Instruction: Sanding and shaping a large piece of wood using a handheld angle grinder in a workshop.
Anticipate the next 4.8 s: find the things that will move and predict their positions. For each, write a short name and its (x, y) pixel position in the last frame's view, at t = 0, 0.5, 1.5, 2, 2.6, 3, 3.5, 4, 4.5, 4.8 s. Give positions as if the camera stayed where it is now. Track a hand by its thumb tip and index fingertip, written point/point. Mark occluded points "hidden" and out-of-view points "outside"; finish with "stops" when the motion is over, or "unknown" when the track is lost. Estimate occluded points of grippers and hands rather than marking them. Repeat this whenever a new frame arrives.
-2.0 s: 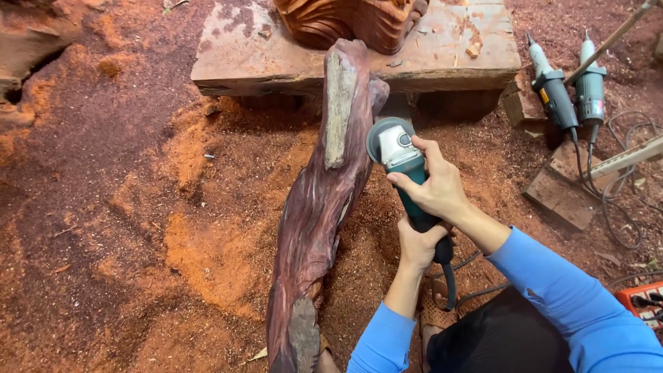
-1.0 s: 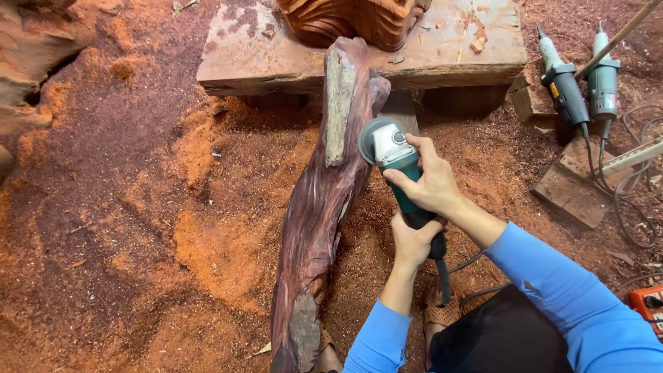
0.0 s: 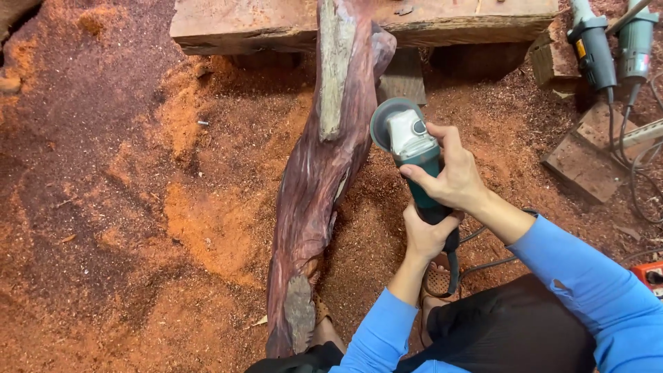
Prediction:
teal angle grinder: (418, 166) (416, 166) (411, 171) (407, 166) (421, 155) (413, 145) (416, 133) (409, 140) (402, 170) (401, 175)
left hand: (463, 216)/(446, 200) (453, 210)/(432, 192) (440, 214)/(424, 199) (450, 211)/(431, 195) (459, 204)/(440, 191) (456, 195)/(434, 181) (449, 185)/(432, 174) (446, 191)/(428, 178) (433, 212)/(413, 196) (425, 222)/(407, 206)
right hand: (402, 169)/(428, 127) (406, 169)/(427, 130) (400, 179)/(421, 140) (396, 174)/(417, 133) (407, 152)/(431, 121) (396, 146)/(418, 109) (399, 127)/(422, 95) (392, 138)/(415, 103) (391, 176)/(412, 143) (392, 193)/(401, 158)

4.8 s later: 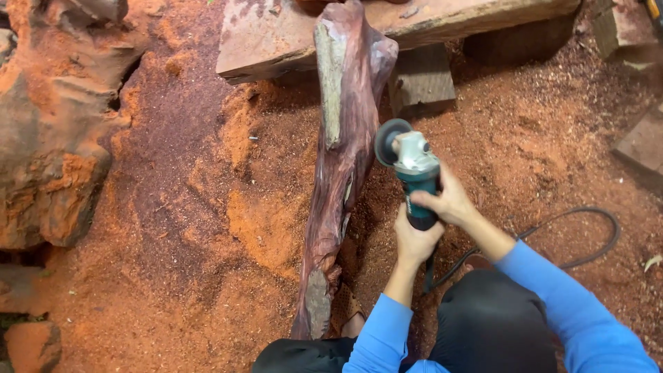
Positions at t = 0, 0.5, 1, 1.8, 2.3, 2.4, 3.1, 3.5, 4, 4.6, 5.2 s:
teal angle grinder: (417, 176) (472, 171) (417, 169) (361, 129) (384, 114) (405, 119) (385, 165) (382, 147) (378, 159) (369, 134) (370, 103)
gnarled dark red log: (336, 176) (328, 177) (311, 154) (308, 149) (311, 149) (310, 150) (315, 153) stops
left hand: (446, 224)/(427, 207) (348, 247)/(305, 220) (290, 228)/(270, 200) (288, 219)/(274, 197) (285, 211)/(278, 196) (284, 212)/(277, 197) (392, 191)/(404, 185) (388, 158)/(385, 150) (389, 168)/(394, 161) (369, 135)/(380, 136) (366, 106)/(382, 109)
right hand: (405, 196)/(418, 159) (459, 192)/(453, 170) (404, 201)/(412, 170) (349, 159)/(362, 126) (365, 139)/(385, 107) (386, 150)/(405, 117) (399, 179)/(391, 152) (395, 166)/(395, 137) (393, 175)/(391, 151) (377, 156)/(375, 125) (381, 126)/(387, 97)

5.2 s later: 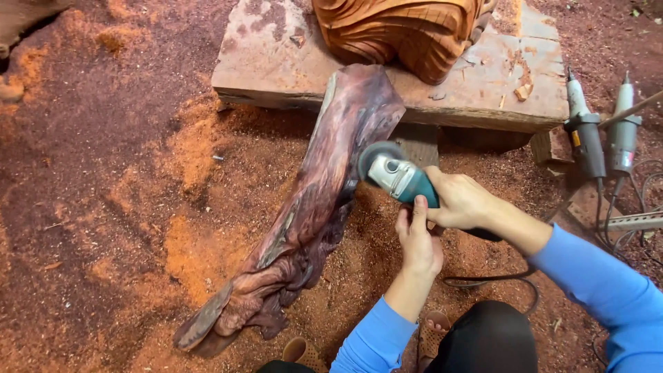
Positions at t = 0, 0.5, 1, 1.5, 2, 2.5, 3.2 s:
teal angle grinder: (414, 186) (422, 178) (413, 177) (411, 176) (414, 171) stops
left hand: (421, 193)/(421, 194) (432, 185)/(421, 193) (418, 182)/(414, 191) (417, 178)/(411, 190) (418, 174)/(413, 185) (417, 174)/(413, 184) (416, 176)/(416, 179)
right hand: (424, 213)/(427, 184) (418, 217)/(424, 170) (407, 212)/(417, 168) (406, 211)/(416, 168) (408, 207)/(421, 165) (404, 204)/(421, 164) (407, 204)/(426, 163)

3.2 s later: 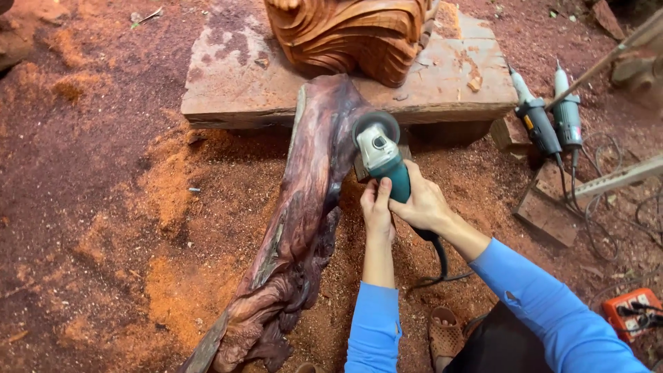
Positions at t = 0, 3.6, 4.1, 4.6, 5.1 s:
teal angle grinder: (390, 172) (518, 148) (505, 149) (472, 175) (412, 203)
right hand: (386, 204)/(398, 163) (514, 171)/(499, 142) (511, 175)/(488, 143) (461, 195)/(469, 168) (413, 227)/(415, 197)

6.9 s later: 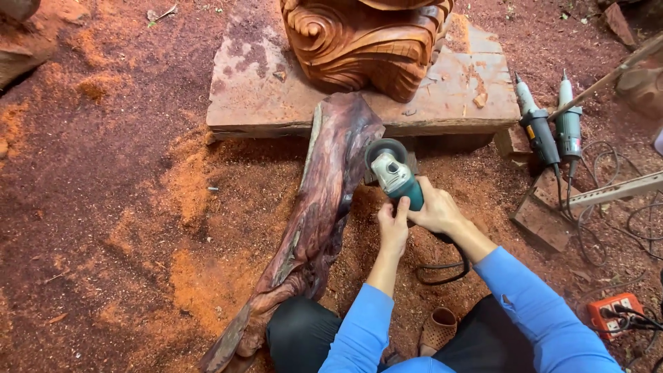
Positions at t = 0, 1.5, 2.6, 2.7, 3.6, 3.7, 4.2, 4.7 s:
teal angle grinder: (404, 190) (403, 168) (401, 192) (396, 196) (396, 200) (399, 204) (386, 243) (390, 227)
left hand: (401, 200)/(402, 202) (401, 176)/(403, 182) (405, 201)/(401, 202) (401, 204)/(398, 205) (401, 209)/(398, 210) (402, 215)/(399, 215) (396, 252)/(398, 252) (394, 232)/(394, 238)
right hand: (403, 210)/(414, 186) (404, 198)/(417, 169) (399, 216)/(412, 188) (397, 220)/(408, 190) (395, 224)/(407, 196) (397, 231)/(407, 200) (399, 263)/(393, 231) (405, 256)/(398, 222)

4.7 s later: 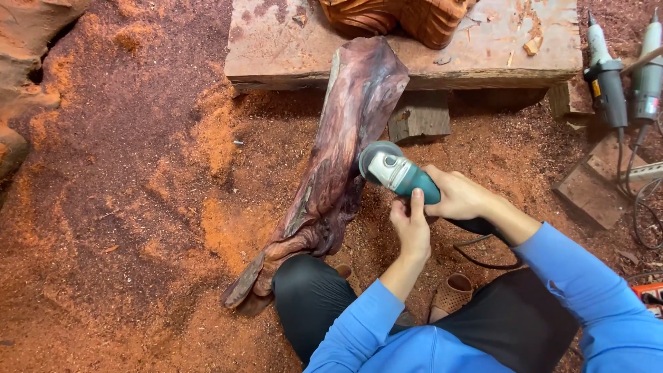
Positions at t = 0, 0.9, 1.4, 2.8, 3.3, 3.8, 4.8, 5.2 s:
teal angle grinder: (411, 182) (415, 172) (426, 153) (412, 152) (411, 152) (416, 153) (425, 142) (425, 138)
left hand: (415, 187)/(416, 194) (422, 185)/(426, 192) (425, 168)/(432, 179) (414, 163)/(414, 166) (418, 163)/(414, 166) (416, 167)/(413, 169) (423, 156)/(423, 162) (422, 148)/(422, 159)
right hand: (424, 213)/(421, 177) (429, 203)/(426, 175) (430, 187)/(436, 158) (409, 171)/(423, 152) (409, 172)/(424, 150) (411, 176)/(429, 152) (423, 161)/(446, 143) (422, 169)/(442, 139)

